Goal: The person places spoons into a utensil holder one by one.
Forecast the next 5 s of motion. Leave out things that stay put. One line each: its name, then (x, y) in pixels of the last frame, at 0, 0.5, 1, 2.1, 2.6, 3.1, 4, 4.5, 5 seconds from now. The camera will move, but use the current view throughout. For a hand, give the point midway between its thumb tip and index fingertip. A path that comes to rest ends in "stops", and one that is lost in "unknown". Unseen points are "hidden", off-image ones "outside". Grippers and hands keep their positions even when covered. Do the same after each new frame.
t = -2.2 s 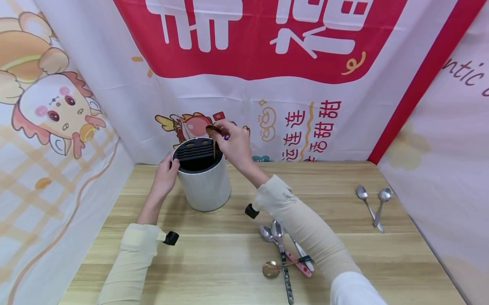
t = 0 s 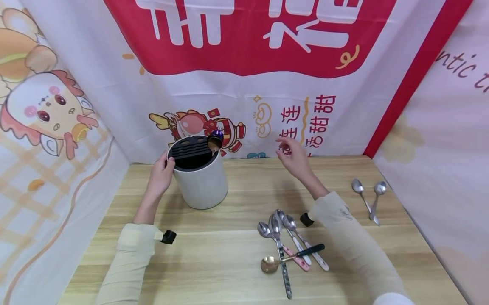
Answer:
plain silver spoon: (377, 200) (377, 200) (377, 200) hidden (376, 194) (378, 194) (372, 177) (360, 170) (349, 166)
right hand: (273, 146) (300, 157) (320, 165) (366, 186) (372, 202) (377, 199) (367, 176) (356, 167) (348, 158)

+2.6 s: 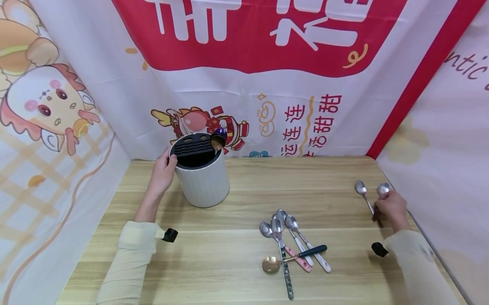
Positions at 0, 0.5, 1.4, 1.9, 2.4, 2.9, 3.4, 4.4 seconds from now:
plain silver spoon: (381, 197) (383, 196) (378, 179) (367, 172) (357, 168) (339, 164) (315, 163) (278, 159)
right hand: (375, 203) (381, 200) (372, 177) (361, 168) (354, 159) (335, 154) (312, 148) (275, 141)

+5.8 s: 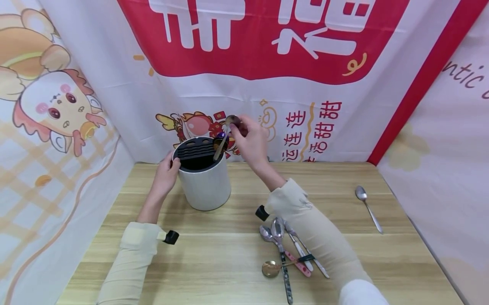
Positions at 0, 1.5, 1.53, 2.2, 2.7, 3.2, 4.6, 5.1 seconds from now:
plain silver spoon: (225, 138) (214, 151) (214, 151) hidden hidden hidden hidden hidden
plain silver spoon: (368, 208) (368, 208) (368, 208) (368, 208) (368, 208) (368, 208) (362, 197) (365, 208)
right hand: (227, 125) (209, 149) (209, 149) (234, 151) (280, 158) (311, 171) (358, 194) (357, 198)

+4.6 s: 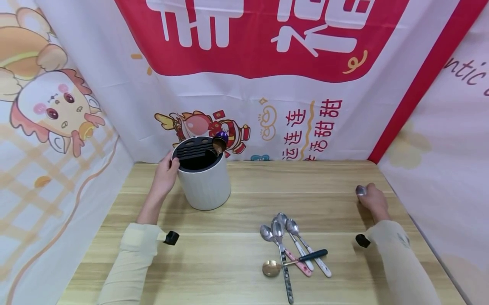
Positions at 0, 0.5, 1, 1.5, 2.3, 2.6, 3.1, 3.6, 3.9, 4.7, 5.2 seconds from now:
plain silver spoon: (363, 196) (365, 207) (355, 200) (338, 188) (318, 182) (307, 179) (283, 174) (264, 168) (256, 165) (236, 156) (227, 151)
right hand: (358, 192) (358, 197) (349, 185) (335, 172) (314, 164) (303, 159) (282, 155) (265, 147) (257, 145) (238, 136) (231, 130)

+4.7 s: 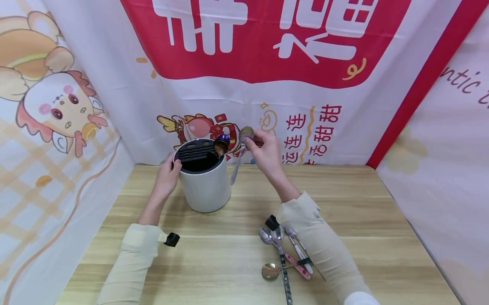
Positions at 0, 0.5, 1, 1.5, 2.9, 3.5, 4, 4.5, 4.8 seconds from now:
plain silver spoon: (240, 158) (232, 152) (223, 143) (216, 147) hidden hidden hidden hidden hidden
right hand: (241, 139) (234, 132) (225, 126) (212, 137) (230, 159) (261, 178) (275, 206) (283, 219) (284, 221)

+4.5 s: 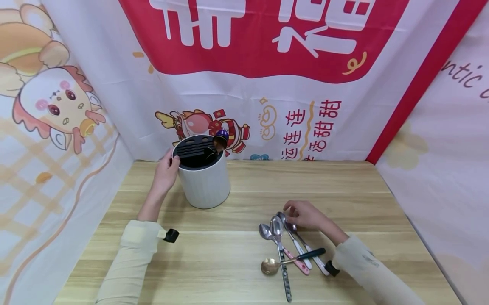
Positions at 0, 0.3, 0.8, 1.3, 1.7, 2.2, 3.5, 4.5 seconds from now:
white-handled silver spoon: (306, 247) (306, 247) (306, 246) (309, 245) (309, 237) (308, 221) (278, 192) (234, 160)
right hand: (281, 215) (283, 217) (283, 221) (288, 219) (292, 210) (299, 197) (282, 166) (243, 135)

